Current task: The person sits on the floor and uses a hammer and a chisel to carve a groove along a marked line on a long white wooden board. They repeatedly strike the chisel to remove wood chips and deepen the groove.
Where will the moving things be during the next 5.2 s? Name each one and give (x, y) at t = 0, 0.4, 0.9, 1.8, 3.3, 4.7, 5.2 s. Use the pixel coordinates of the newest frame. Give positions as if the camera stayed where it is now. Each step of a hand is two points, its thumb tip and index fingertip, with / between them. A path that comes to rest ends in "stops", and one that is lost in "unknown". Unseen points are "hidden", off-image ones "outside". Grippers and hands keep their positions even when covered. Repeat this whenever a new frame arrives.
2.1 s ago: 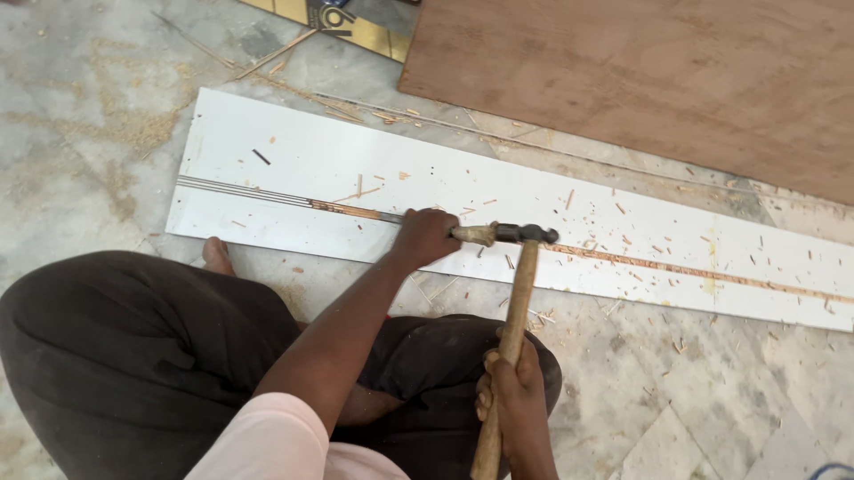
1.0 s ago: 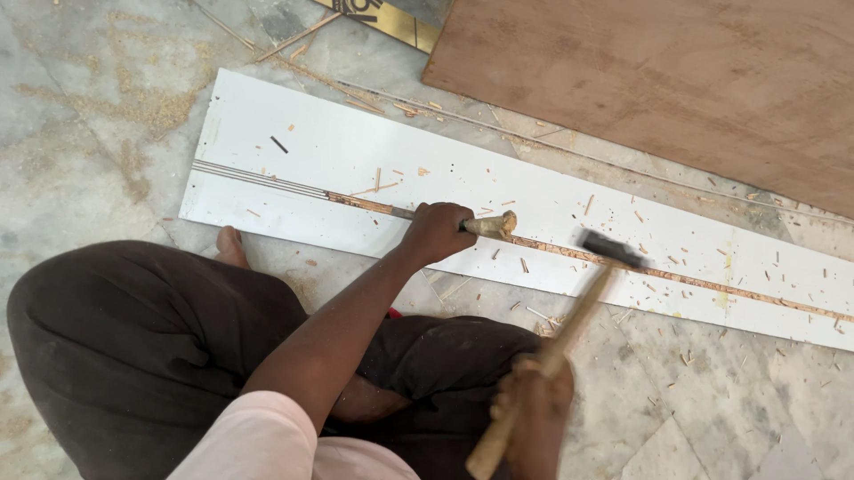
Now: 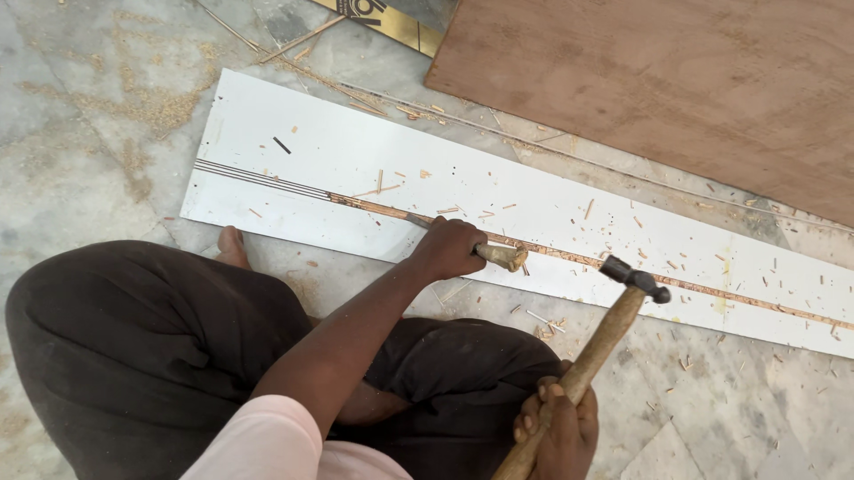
ball-peen hammer with wooden handle: (580, 371) (574, 370) (621, 390) (549, 355) (553, 371) (532, 386) (529, 377)
chisel with frayed wooden handle: (460, 240) (458, 235) (467, 235) (466, 234) (464, 235) (357, 141) (373, 167)
left hand: (477, 262)/(474, 254) (476, 257)/(472, 252) (488, 259)/(483, 251) (491, 253)/(484, 247) (482, 258)/(480, 249) (368, 149)/(367, 136) (398, 179)/(376, 158)
right hand: (556, 388)/(562, 365) (539, 381)/(550, 357) (585, 397)/(602, 377) (532, 380)/(534, 355) (537, 386)/(538, 364) (520, 391)/(513, 374) (511, 384)/(512, 367)

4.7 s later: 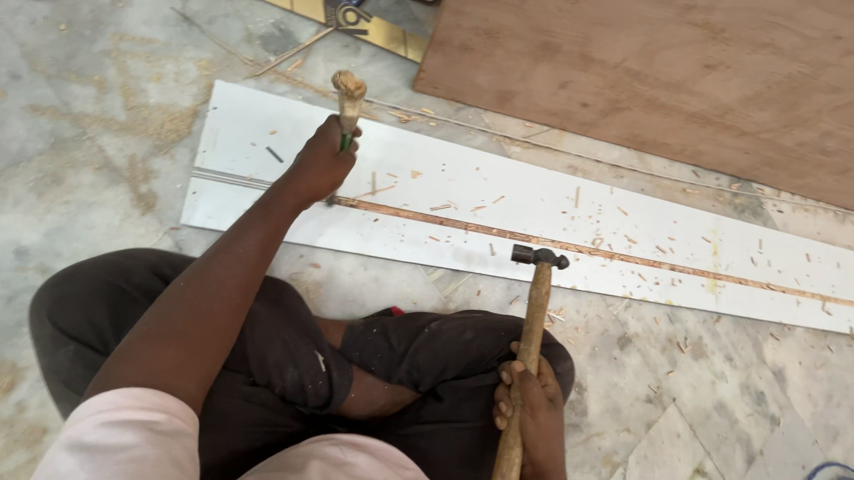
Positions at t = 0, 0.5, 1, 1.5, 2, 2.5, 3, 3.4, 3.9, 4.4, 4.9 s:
ball-peen hammer with wooden handle: (528, 353) (525, 344) (525, 343) (500, 319) (411, 204) (391, 180) (435, 203) (454, 214) (440, 230) (409, 217) (385, 219)
chisel with frayed wooden handle: (344, 140) (362, 163) (364, 168) (377, 176) (372, 180) (364, 179) (384, 193) (351, 164) (358, 177) (360, 176) (353, 175)
left hand: (355, 146)/(353, 135) (386, 172)/(364, 155) (378, 172)/(375, 165) (386, 179)/(384, 175) (380, 180)/(379, 174) (371, 181)/(375, 180) (388, 194)/(391, 185) (379, 168)/(369, 169) (381, 182)/(371, 179) (379, 182)/(370, 181) (373, 181)/(367, 178)
right hand: (518, 359)/(511, 345) (509, 351)/(508, 339) (506, 352)/(507, 337) (481, 336)/(487, 319) (426, 249)/(444, 211) (407, 235)/(426, 197) (438, 249)/(461, 224) (449, 268)/(473, 245) (433, 280)/(457, 252) (411, 285)/(434, 240) (397, 272)/(415, 221)

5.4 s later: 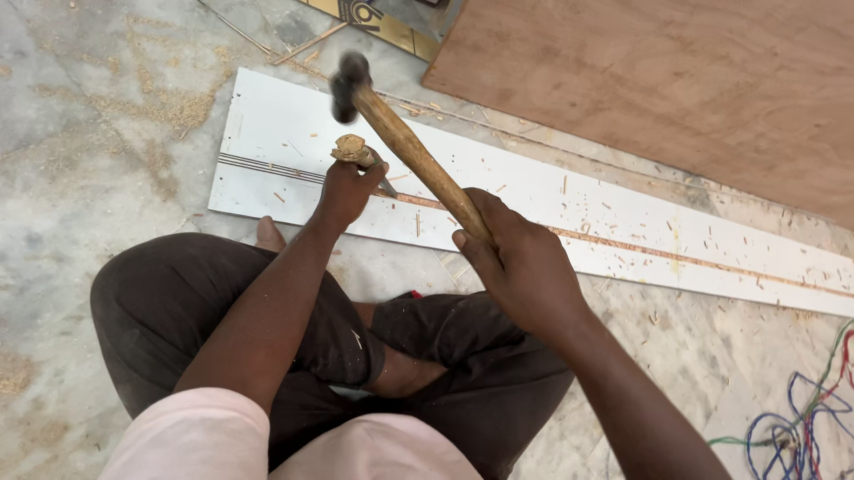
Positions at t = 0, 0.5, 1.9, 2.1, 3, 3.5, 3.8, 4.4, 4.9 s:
ball-peen hammer with wooden handle: (438, 183) (470, 179) (382, 169) (431, 188) (489, 285) (466, 216) (455, 212) (474, 204) (465, 202)
chisel with frayed wooden handle: (370, 167) (389, 185) (362, 176) (390, 196) (385, 166) stops
left hand: (388, 170)/(379, 171) (402, 187)/(402, 185) (382, 169)/(373, 182) (398, 193)/(397, 192) (405, 172)/(388, 173) (405, 176)/(385, 181) (400, 174)/(382, 180) (396, 169)/(385, 169) (398, 174)/(389, 174)
right hand: (461, 241)/(471, 200) (482, 229)/(492, 199) (423, 218)/(424, 178) (445, 217)/(454, 192) (482, 302)/(479, 290) (475, 255)/(485, 219) (464, 251)/(475, 214) (476, 248)/(487, 215) (477, 260)/(488, 217)

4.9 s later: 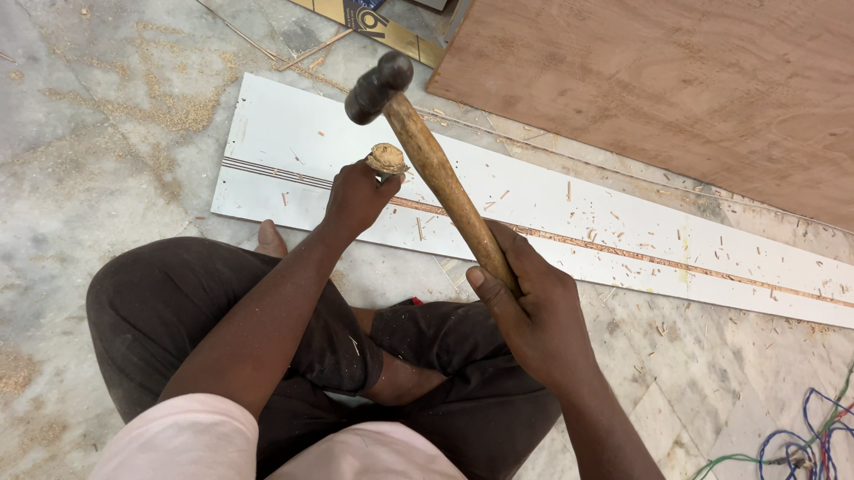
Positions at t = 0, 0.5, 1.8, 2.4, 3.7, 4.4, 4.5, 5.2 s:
ball-peen hammer with wooden handle: (460, 209) (451, 210) (531, 281) (542, 290) (536, 286) (531, 283) (531, 282) (522, 286)
chisel with frayed wooden handle: (384, 171) (383, 171) (366, 168) (377, 183) (358, 163) (369, 169) stops
left hand: (400, 178)/(391, 178) (396, 180)/(384, 185) (383, 172)/(379, 172) (385, 175)/(384, 176) (379, 174)/(369, 170) (383, 179)/(370, 181) stops
right hand: (471, 269)/(484, 224) (466, 269)/(479, 222) (525, 304)/(526, 288) (535, 306)/(528, 296) (529, 295)/(523, 287) (524, 294)/(519, 286) (523, 293)/(520, 285) (514, 295)/(514, 284)

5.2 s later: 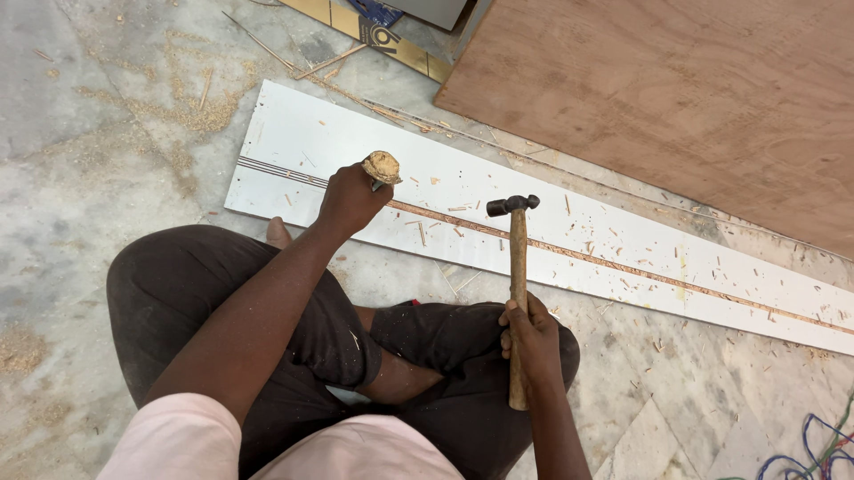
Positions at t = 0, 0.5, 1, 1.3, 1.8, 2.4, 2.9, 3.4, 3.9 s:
ball-peen hammer with wooden handle: (518, 293) (491, 264) (456, 246) (522, 219) (443, 229) (480, 220) (467, 238) (470, 228) (464, 217)
chisel with frayed wooden handle: (379, 179) (379, 175) (382, 181) (381, 179) (380, 171) (357, 151) (369, 171) (381, 183) (379, 180)
left hand: (390, 187)/(378, 189) (389, 188)/(375, 188) (393, 189)/(383, 178) (389, 187)/(378, 186) (391, 186)/(379, 184) (374, 158)/(373, 155) (388, 181)/(377, 181) (390, 190)/(379, 185) (390, 190)/(379, 188)
right hand: (509, 301)/(510, 292) (481, 294)/(488, 273) (464, 284)/(485, 245) (493, 286)/(520, 242) (451, 271)/(469, 235) (472, 271)/(487, 234) (459, 280)/(472, 247) (465, 287)/(486, 243) (463, 281)/(484, 235)

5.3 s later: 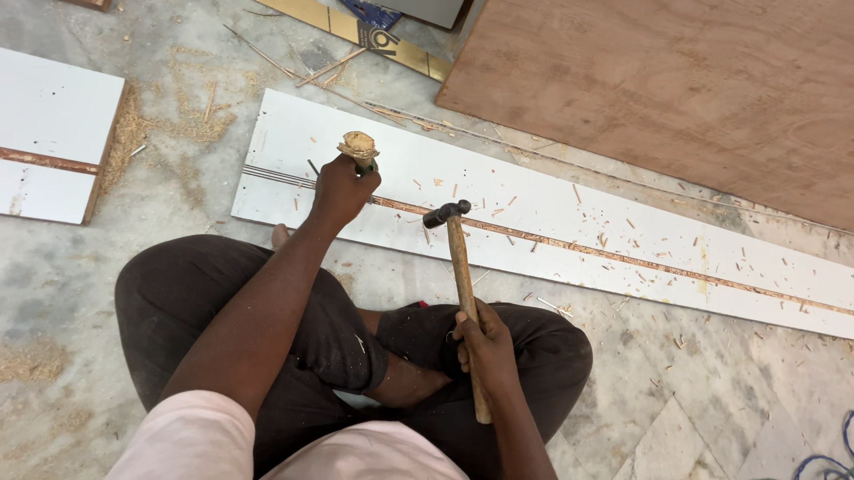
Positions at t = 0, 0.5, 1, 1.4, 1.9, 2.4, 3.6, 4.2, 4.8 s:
ball-peen hammer with wooden handle: (467, 300) (466, 301) (465, 299) (447, 271) (447, 266) (456, 270) (453, 207) (500, 210) (458, 187)
chisel with frayed wooden handle: (359, 160) (360, 162) (369, 174) (369, 175) (377, 191) (349, 171) (371, 172) stops
left hand: (375, 175)/(367, 171) (374, 176)/(366, 173) (380, 184)/(368, 186) (381, 186)/(370, 187) (385, 199)/(378, 164) (371, 183)/(369, 177) stops
right hand: (459, 315)/(460, 300) (458, 313)/(458, 300) (455, 311)/(458, 296) (441, 309)/(451, 277) (444, 308)/(455, 273) (450, 313)/(460, 280) (469, 275)/(485, 236) (493, 260)/(498, 256) (464, 247)/(480, 244)

